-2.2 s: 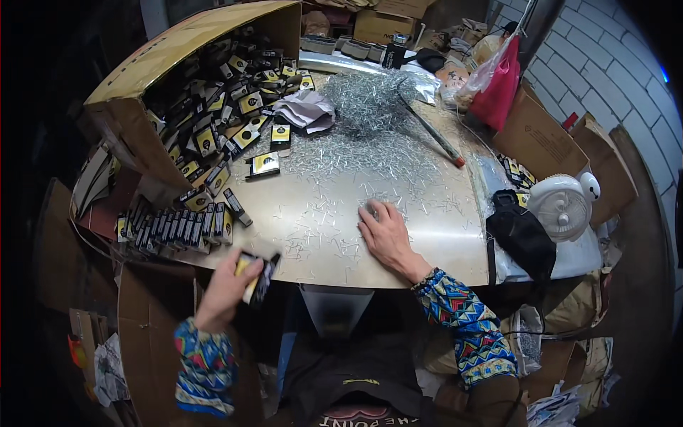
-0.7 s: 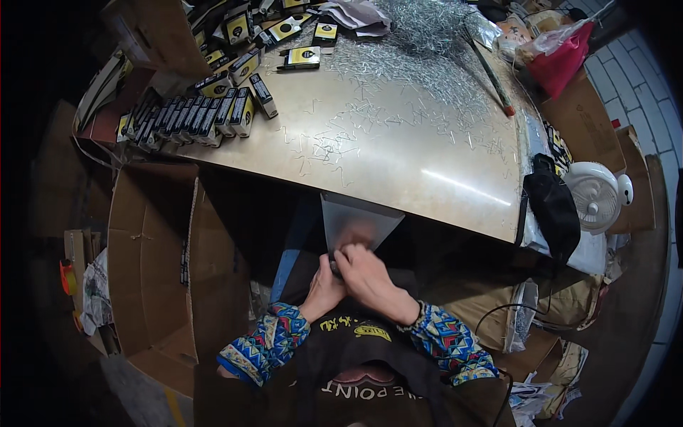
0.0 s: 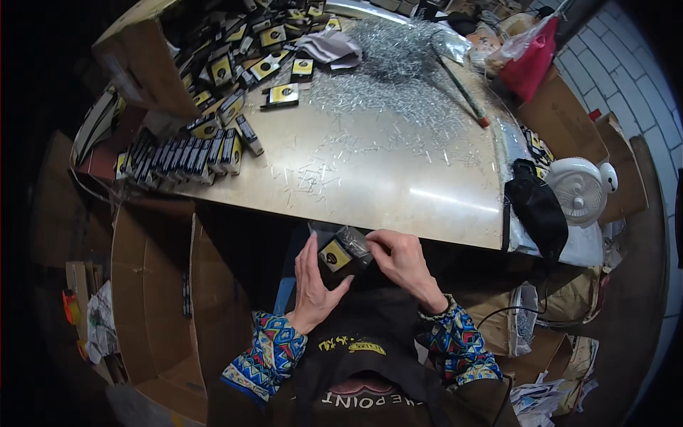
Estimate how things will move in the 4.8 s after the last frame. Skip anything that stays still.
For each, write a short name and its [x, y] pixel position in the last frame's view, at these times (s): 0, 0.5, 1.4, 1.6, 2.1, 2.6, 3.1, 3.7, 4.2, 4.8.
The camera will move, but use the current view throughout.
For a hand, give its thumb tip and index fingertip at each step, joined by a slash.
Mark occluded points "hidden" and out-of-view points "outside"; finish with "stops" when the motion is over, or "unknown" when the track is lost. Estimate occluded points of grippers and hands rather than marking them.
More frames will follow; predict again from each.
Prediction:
small black and yellow box: [341, 252] [345, 244] [347, 247] [341, 243] [342, 233] [344, 240] [335, 234] [336, 241] [335, 237] [334, 235]
left hand: [347, 279]/[316, 238] [351, 260]/[334, 227] [347, 261]/[338, 226] [348, 260]/[334, 217] [353, 253]/[330, 212] [353, 258]/[331, 220] [351, 252]/[324, 218] [343, 255]/[325, 220] [343, 255]/[323, 211] [348, 252]/[321, 212]
right hand: [369, 246]/[366, 242] [354, 248]/[352, 225] [361, 239]/[361, 230] [358, 234]/[355, 223] [369, 217]/[366, 210] [355, 230]/[351, 204] [361, 229]/[360, 228] [349, 225]/[353, 222] [357, 216]/[356, 214] [342, 248]/[338, 218]

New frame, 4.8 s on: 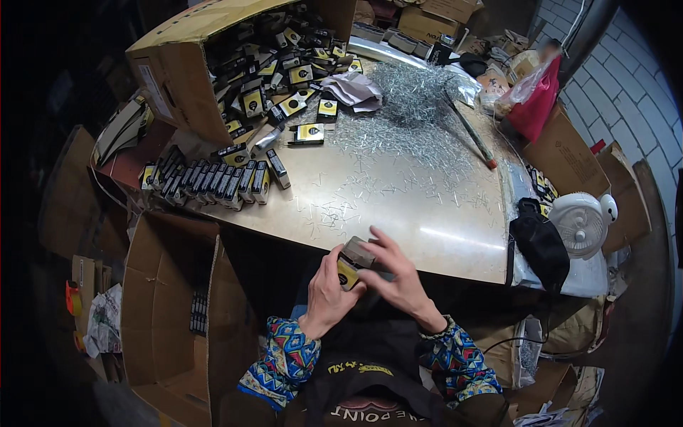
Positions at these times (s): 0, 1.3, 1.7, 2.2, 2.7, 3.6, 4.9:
small black and yellow box: [351, 267] [352, 266] [362, 267] [348, 268] [354, 272] [347, 270] [280, 190]
left hand: [363, 283]/[341, 245] [360, 281]/[340, 235] [366, 282]/[349, 240] [362, 284]/[337, 240] [365, 282]/[342, 245] [358, 278]/[341, 258] [236, 145]/[241, 135]
right hand: [359, 279]/[356, 251] [365, 250]/[367, 248] [377, 250]/[377, 250] [368, 261]/[368, 253] [368, 277]/[367, 262] [358, 277]/[358, 263] [384, 188]/[384, 173]

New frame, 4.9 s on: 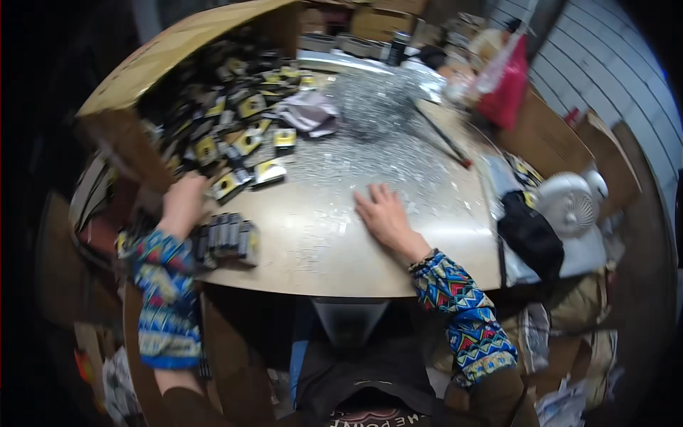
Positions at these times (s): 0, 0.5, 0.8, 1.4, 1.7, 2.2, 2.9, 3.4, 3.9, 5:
small black and yellow box: hidden [321, 222] [327, 193] [307, 319] [316, 348] [346, 360] [337, 354] [339, 334] [348, 326] [350, 325]
left hand: [205, 193]/[208, 180] [300, 241]/[301, 224] [322, 211]/[309, 187] [295, 302]/[302, 291] [314, 339]/[318, 333] [344, 348]/[345, 340] [350, 365]/[324, 333] [352, 346]/[323, 310] [356, 340]/[334, 305] [366, 333]/[341, 306]
right hand: [364, 210]/[362, 195] [413, 218]/[415, 202] [332, 276]/[318, 257] [404, 225]/[404, 205] [373, 232]/[373, 211] [361, 318]/[348, 294] [350, 362]/[345, 343] [353, 347]/[352, 333] [365, 318]/[363, 306] [357, 321]/[354, 309]

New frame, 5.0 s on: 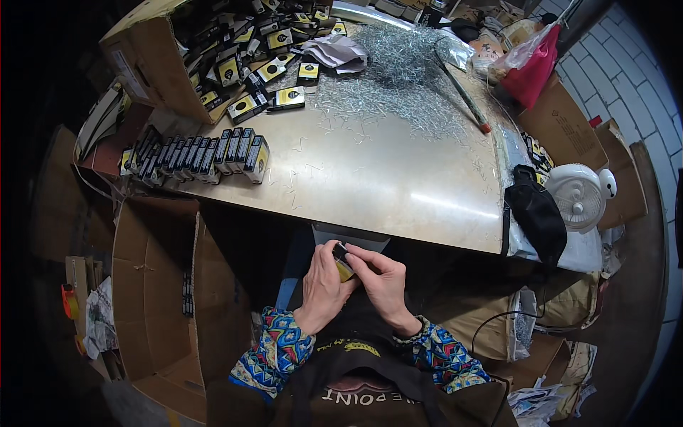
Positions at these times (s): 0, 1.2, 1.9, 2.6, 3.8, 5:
small black and yellow box: [343, 263] [358, 245] [352, 254] [353, 255] [400, 191] [282, 153]
small black and yellow box: [288, 97] [288, 97] [288, 97] [288, 97] [288, 97] [341, 185]
left hand: [357, 274]/[336, 241] [367, 267]/[338, 219] [362, 267]/[348, 226] [359, 271]/[344, 236] [364, 225]/[350, 188] [344, 203]/[330, 162]
right hand: [350, 257]/[349, 244] [378, 223]/[375, 220] [364, 253]/[364, 238] [365, 250]/[361, 239] [417, 202]/[416, 185] [387, 172]/[389, 161]

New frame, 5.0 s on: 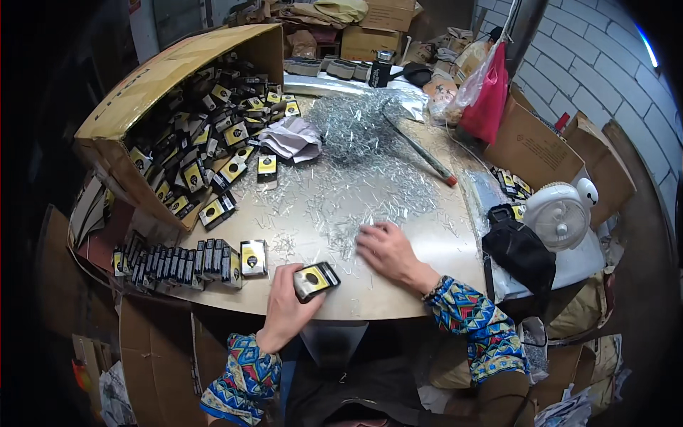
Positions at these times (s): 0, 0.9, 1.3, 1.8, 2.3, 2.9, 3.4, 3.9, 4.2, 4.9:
small black and yellow box: [315, 281] [286, 342] [289, 361] [334, 381] [332, 371] [325, 367] [329, 349] [333, 342] stops
left hand: [321, 295]/[300, 260] [275, 329]/[286, 323] [278, 349]/[283, 344] [329, 368]/[328, 362] [344, 377]/[326, 363] [339, 377]/[316, 350] [341, 363]/[316, 328] [346, 354]/[321, 321] [346, 352]/[324, 322] [341, 349]/[322, 320]
right hand: [360, 254]/[361, 243] [346, 266]/[344, 242] [327, 266]/[324, 240] [326, 327]/[327, 304] [342, 369]/[331, 361] [341, 359]/[337, 351] [349, 342]/[346, 336] [351, 333]/[349, 322] [339, 336]/[340, 327] [333, 342]/[335, 330]

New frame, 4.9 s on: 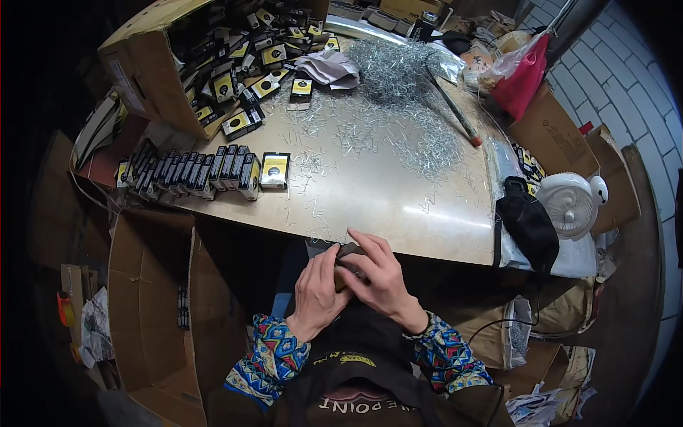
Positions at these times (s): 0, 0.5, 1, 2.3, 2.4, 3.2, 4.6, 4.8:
small black and yellow box: [345, 267] [344, 266] [338, 262] [347, 265] [348, 265] [339, 263] [338, 259] [329, 256]
left hand: [348, 281]/[335, 245] [345, 283]/[338, 247] [355, 279]/[332, 241] [357, 277]/[337, 231] [358, 277]/[336, 231] [356, 276]/[326, 229] [349, 274]/[325, 226] [349, 271]/[317, 227]
right hand: [343, 270]/[348, 256] [368, 249]/[362, 246] [361, 264]/[361, 252] [350, 259]/[352, 244] [349, 259]/[350, 245] [341, 256]/[342, 250] [364, 251]/[363, 241] [363, 251]/[364, 247]

